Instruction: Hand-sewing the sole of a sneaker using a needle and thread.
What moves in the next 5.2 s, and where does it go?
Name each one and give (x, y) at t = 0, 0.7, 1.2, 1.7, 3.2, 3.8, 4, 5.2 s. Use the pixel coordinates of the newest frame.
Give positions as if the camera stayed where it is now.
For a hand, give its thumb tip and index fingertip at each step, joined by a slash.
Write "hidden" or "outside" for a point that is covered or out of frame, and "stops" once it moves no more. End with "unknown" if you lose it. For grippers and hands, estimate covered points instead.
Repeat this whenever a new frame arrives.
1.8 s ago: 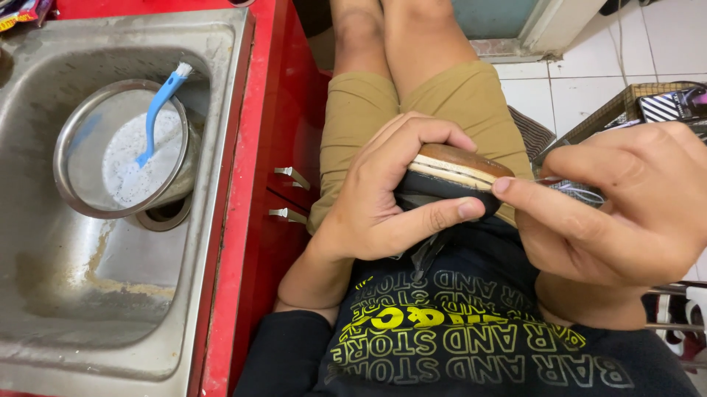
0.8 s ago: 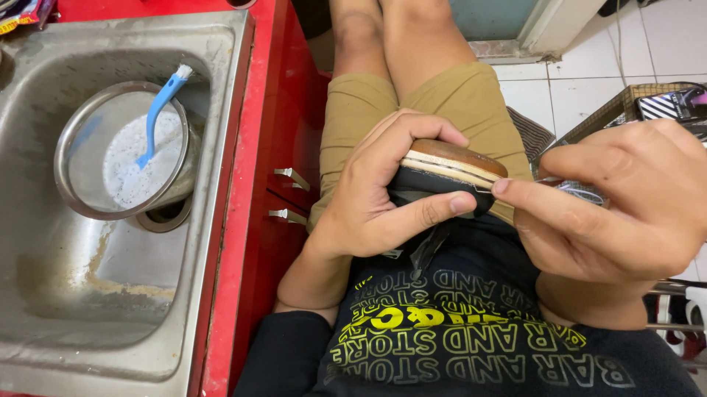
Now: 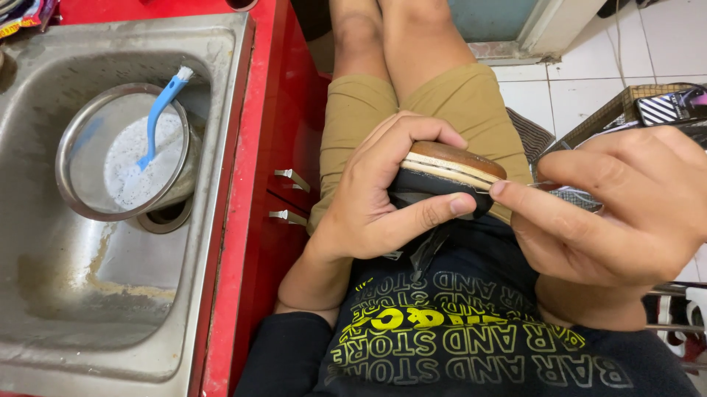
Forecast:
black sneaker with brown sole: (445, 180) (433, 181) (420, 178) (423, 176) (428, 173) (437, 176) (439, 179) (440, 171)
hooked metal needle tool: (539, 184) (506, 180) (472, 188) (467, 184) hidden hidden hidden hidden
left hand: (470, 203)/(459, 146) (463, 209)/(443, 145) (434, 192)/(425, 143) (431, 189)/(431, 140) (445, 179)/(436, 133) (456, 185)/(444, 136) (459, 189)/(446, 138) (455, 180)/(445, 129)
right hand: (536, 182)/(494, 184) (526, 158)/(515, 160) (483, 172)/(488, 175) (494, 166)/(478, 171) (468, 175)/(481, 161) (476, 163)/(494, 166) (479, 169)/(502, 171) (495, 153)/(493, 159)

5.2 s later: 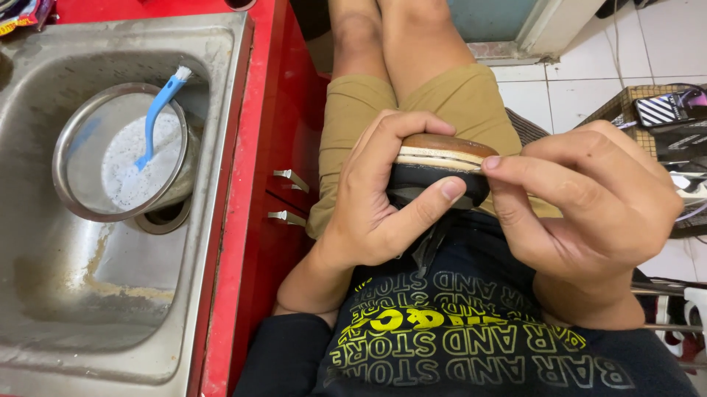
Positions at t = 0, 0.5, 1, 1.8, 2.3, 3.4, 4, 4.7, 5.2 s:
right hand: (494, 154)/(493, 160) (499, 150)/(490, 159) (509, 161)/(502, 159) (502, 162)/(478, 169) (502, 161)/(475, 172) (511, 152)/(489, 166) (513, 154)/(489, 166) (499, 164)/(475, 172) (493, 162)/(473, 170)

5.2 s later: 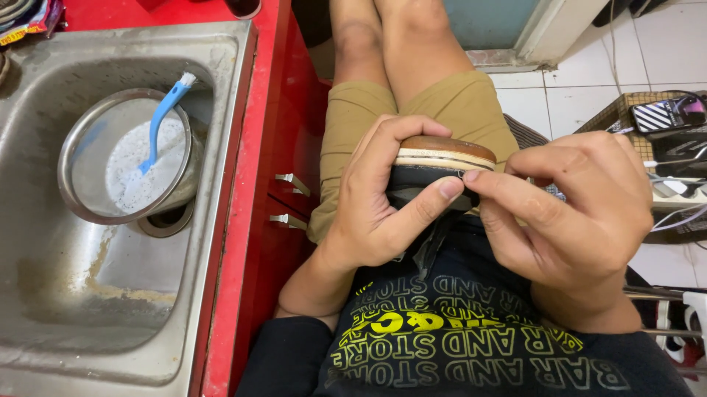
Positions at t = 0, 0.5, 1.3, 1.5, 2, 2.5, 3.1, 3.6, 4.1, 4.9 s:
hooked metal needle tool: (466, 179) (467, 179) (468, 180) (470, 177) (468, 179) (467, 181) (468, 179) (468, 180) (467, 179) (505, 176)
right hand: (491, 164)/(471, 173) (492, 168)/(473, 171) (506, 164)/(479, 175) (506, 162)/(479, 173) (507, 165)/(479, 178) (503, 165)/(477, 175) (499, 162)/(476, 174) (504, 163)/(477, 175) (502, 159)/(476, 174) (512, 165)/(473, 175)

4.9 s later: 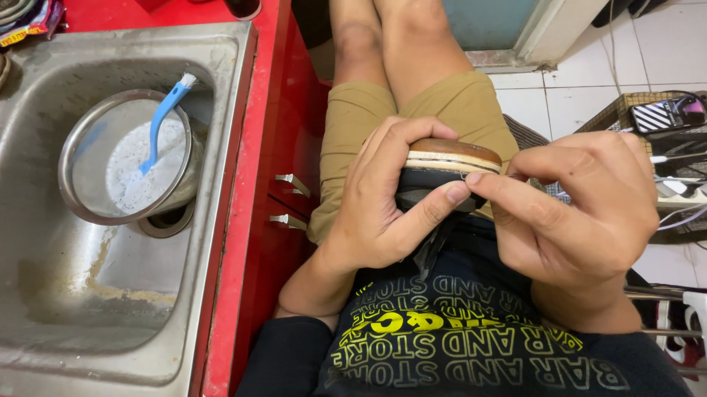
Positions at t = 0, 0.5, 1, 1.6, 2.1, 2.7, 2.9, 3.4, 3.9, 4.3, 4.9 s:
black sneaker with brown sole: (444, 175) (444, 173) (443, 173) (443, 174) (443, 175) (444, 176) (446, 178) (458, 181) (460, 183) (461, 181) (423, 172)
hooked metal needle tool: (504, 175) (507, 175) (488, 176) (467, 178) (467, 179) (471, 178) (485, 188) (509, 212) (519, 181) (541, 187) (527, 174)
left hand: (462, 185)/(448, 135) (459, 183)/(448, 135) (459, 184)/(450, 134) (460, 183)/(449, 134) (461, 184)/(450, 134) (461, 187)/(448, 134) (464, 192)/(451, 137) (483, 200)/(468, 141) (486, 205)/(469, 144) (482, 203)/(465, 142) (456, 192)/(422, 127)
right hand: (511, 164)/(473, 174) (519, 163)/(471, 174) (518, 153)/(484, 171) (505, 165)/(476, 173) (500, 165)/(474, 175) (510, 165)/(480, 175) (487, 183)/(497, 169) (498, 174)/(506, 170) (505, 156)/(514, 160) (512, 168)/(530, 148) (521, 180)/(518, 156)

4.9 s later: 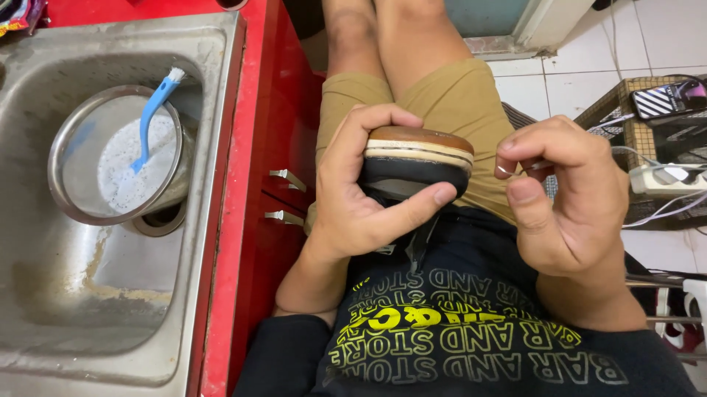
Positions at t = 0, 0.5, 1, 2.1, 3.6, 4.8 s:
black sneaker with brown sole: (415, 169) (391, 157) (392, 167) (404, 182) stops
hooked metal needle tool: (524, 169) (480, 164) (470, 190) (507, 182) stops
left hand: (449, 190)/(413, 122) (404, 163)/(376, 111) (307, 158)/(299, 111) (420, 193)/(363, 142) (430, 198)/(370, 144) (431, 195)/(369, 143)
right hand: (517, 175)/(514, 150) (491, 158)/(495, 158) (482, 188)/(487, 183) (465, 186)/(458, 187) (468, 181)/(456, 183) (467, 178)/(455, 179)

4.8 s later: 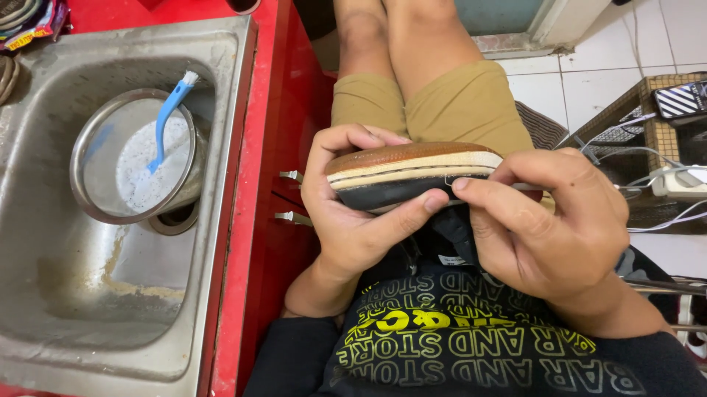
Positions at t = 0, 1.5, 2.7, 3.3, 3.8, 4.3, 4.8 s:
black sneaker with brown sole: (411, 183) (414, 185) (415, 189) (427, 189) (423, 185) stops
hooked metal needle tool: (519, 186) (518, 188) (480, 212) (508, 181) (479, 188) (459, 185) (456, 180)
left hand: (437, 199)/(375, 147) (439, 199)/(378, 148) (452, 214)/(388, 152) (450, 208)/(385, 149) (448, 206)/(384, 147) stops
right hand: (475, 182)/(462, 183) (478, 186)/(467, 186) (469, 179)/(480, 167) (504, 167)/(519, 176) (494, 180)/(502, 178) (492, 183)/(471, 182) (487, 179)/(465, 174)

